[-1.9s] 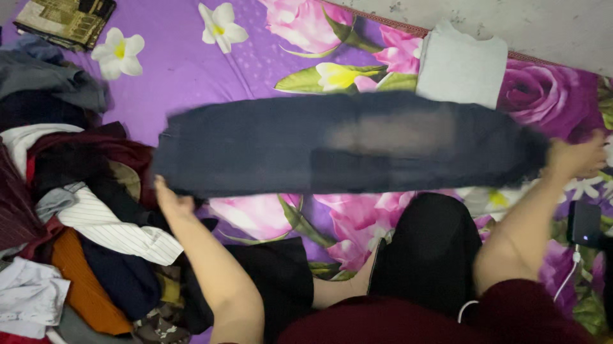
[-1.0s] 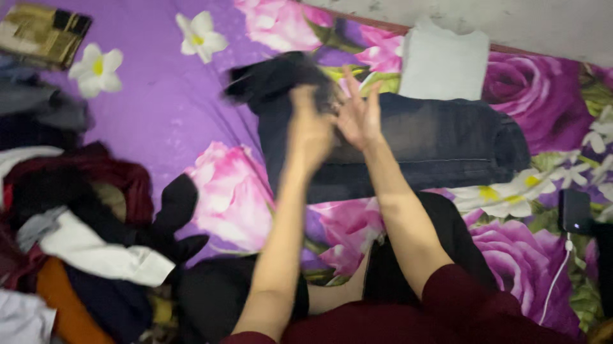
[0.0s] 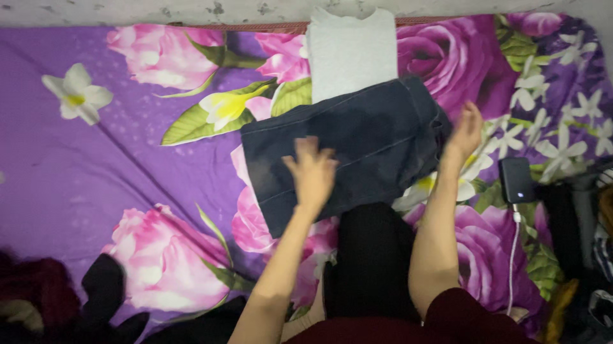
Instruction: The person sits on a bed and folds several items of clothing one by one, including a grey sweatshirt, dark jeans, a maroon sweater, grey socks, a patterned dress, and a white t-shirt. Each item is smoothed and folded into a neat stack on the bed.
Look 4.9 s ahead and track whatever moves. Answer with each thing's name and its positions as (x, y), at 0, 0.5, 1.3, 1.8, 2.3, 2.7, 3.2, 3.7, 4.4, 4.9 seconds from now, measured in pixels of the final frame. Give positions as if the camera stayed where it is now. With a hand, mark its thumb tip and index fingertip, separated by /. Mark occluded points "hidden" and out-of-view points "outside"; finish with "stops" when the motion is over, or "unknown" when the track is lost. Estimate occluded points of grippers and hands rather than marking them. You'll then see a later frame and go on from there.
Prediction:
dark blue jeans: (343, 153) (334, 152) (283, 175) (303, 165) (305, 154) (312, 151) (314, 161) (407, 88) (441, 56) (441, 59)
left hand: (337, 166)/(331, 153) (252, 154)/(239, 136) (193, 188)/(194, 174) (259, 144)/(242, 133) (361, 193)/(350, 168) (321, 187)/(318, 182) (290, 184)/(279, 172) (365, 118)/(355, 90) (403, 94)/(399, 73) (376, 139)/(377, 131)
right hand: (445, 114)/(448, 106) (395, 125)/(399, 107) (246, 148)/(243, 127) (298, 151)/(271, 155) (358, 151)/(356, 132) (356, 159)/(366, 139) (349, 159)/(357, 149) (451, 119)/(455, 102) (471, 80)/(494, 64) (479, 99)/(496, 86)

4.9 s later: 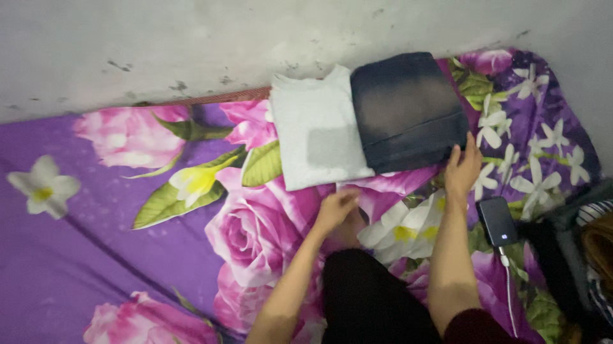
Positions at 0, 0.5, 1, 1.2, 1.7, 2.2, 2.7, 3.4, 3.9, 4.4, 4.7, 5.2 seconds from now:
dark blue jeans: (409, 113) (375, 142) stops
maroon pinstriped garment: hidden hidden outside outside outside outside outside outside outside outside (226, 315) (235, 294)
left hand: (357, 201)/(358, 191) (232, 259)/(235, 250) outside outside outside outside outside outside outside outside (198, 281)/(213, 260) (221, 282)/(208, 265)
right hand: (456, 147)/(470, 134) (348, 161)/(347, 154) (148, 230)/(145, 225) (95, 287)/(94, 280) outside outside outside outside outside (196, 296)/(175, 293) (228, 290)/(217, 266) (231, 266)/(240, 248)

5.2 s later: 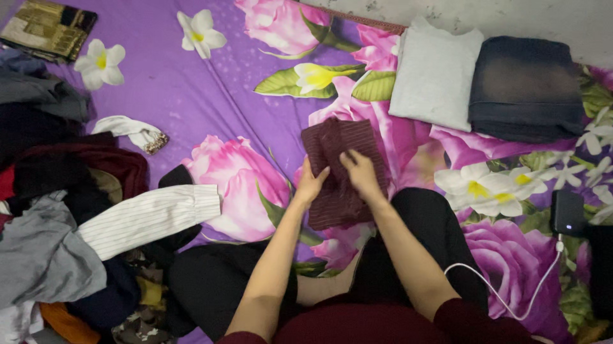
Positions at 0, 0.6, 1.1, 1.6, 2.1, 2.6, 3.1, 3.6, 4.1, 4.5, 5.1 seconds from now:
maroon pinstriped garment: (345, 172) (351, 158) (373, 169) (482, 141) (573, 64) (559, 79) (547, 77) stops
small grey tank top: (46, 256) (46, 256) (46, 256) (46, 256) (46, 256) (46, 256) (46, 256) (46, 256) (46, 256) (46, 256) (281, 148)
left hand: (325, 165)/(316, 150) (281, 134)/(276, 114) (337, 172)/(325, 165) (435, 166)/(413, 136) (509, 111)/(494, 83) (468, 153)/(467, 142) (361, 163)/(365, 161) (211, 205)/(212, 197) (44, 297)/(39, 293) (4, 300)/outside (255, 148)/(259, 148)
right hand: (341, 155)/(348, 148) (425, 126)/(417, 126) (386, 173)/(404, 146) (488, 154)/(499, 134) (577, 92)/(612, 75) (586, 103)/(593, 93) (441, 104)/(441, 102) (327, 108)/(325, 106) (222, 135)/(220, 132) (194, 155)/(195, 152) (288, 131)/(278, 122)

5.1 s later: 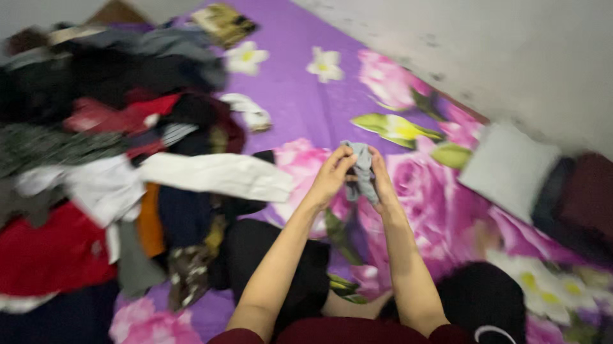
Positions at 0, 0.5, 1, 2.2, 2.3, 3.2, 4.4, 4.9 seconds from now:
small grey tank top: (361, 172) (416, 163) (376, 204) (391, 213) (397, 219) (404, 205) (401, 179) (412, 164)
left hand: (352, 158)/(354, 160) (388, 156)/(390, 133) (360, 234)/(361, 227) (427, 243)/(430, 237) (434, 264)/(440, 254) (380, 173)/(381, 175) (346, 134)/(337, 137) (350, 142)/(346, 130)
right hand: (373, 161)/(366, 152) (468, 182)/(476, 173) (409, 245)/(409, 234) (379, 213)/(376, 209) (379, 212)/(377, 207) (466, 198)/(471, 195) (487, 172)/(486, 171) (499, 161)/(502, 170)

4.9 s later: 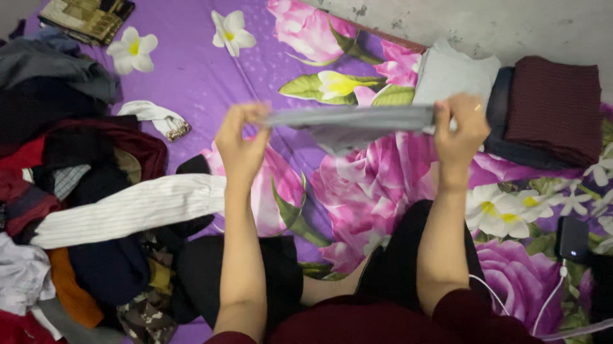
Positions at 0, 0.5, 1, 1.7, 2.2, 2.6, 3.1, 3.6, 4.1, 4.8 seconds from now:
small grey tank top: (350, 126) (329, 182) (325, 169) (326, 162) (326, 165) (336, 180) (337, 192) (351, 180) (477, 171) (499, 186)
left hand: (269, 126)/(260, 114) (283, 207)/(283, 196) (309, 202)/(308, 183) (325, 168)/(324, 162) (308, 159)/(315, 151) (328, 209)/(340, 197) (333, 203)/(334, 183) (339, 171)/(319, 158) (370, 192)/(371, 182) (370, 201)/(371, 198)
right hand: (436, 104)/(441, 114) (371, 179)/(374, 177) (343, 187)/(343, 177) (339, 168)/(332, 160) (342, 158)/(347, 150) (357, 205)/(359, 200) (339, 180)/(346, 178) (360, 167)/(365, 156) (491, 164)/(501, 153) (438, 170)/(454, 162)

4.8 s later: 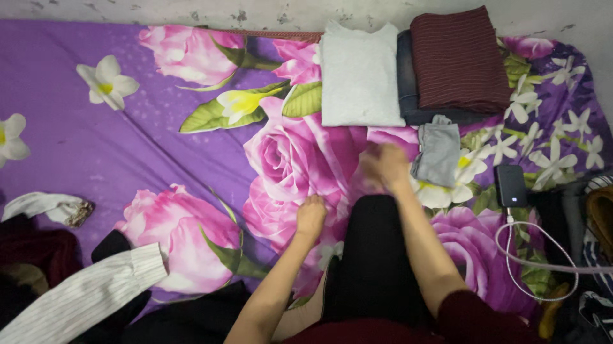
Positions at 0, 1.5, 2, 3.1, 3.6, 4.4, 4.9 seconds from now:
green patterned dress: hidden outside outside outside (188, 243) (271, 186) (322, 193)
left hand: (319, 207)/(318, 203) outside outside outside (325, 246)/(326, 234) (203, 160)/(199, 157) (341, 272)/(345, 252)
right hand: (372, 155)/(385, 141) (209, 153)/(219, 142) (66, 311)/(72, 299) (21, 271)/(11, 302) (324, 127)/(312, 132) (345, 129)/(336, 120) (436, 98)/(437, 88)

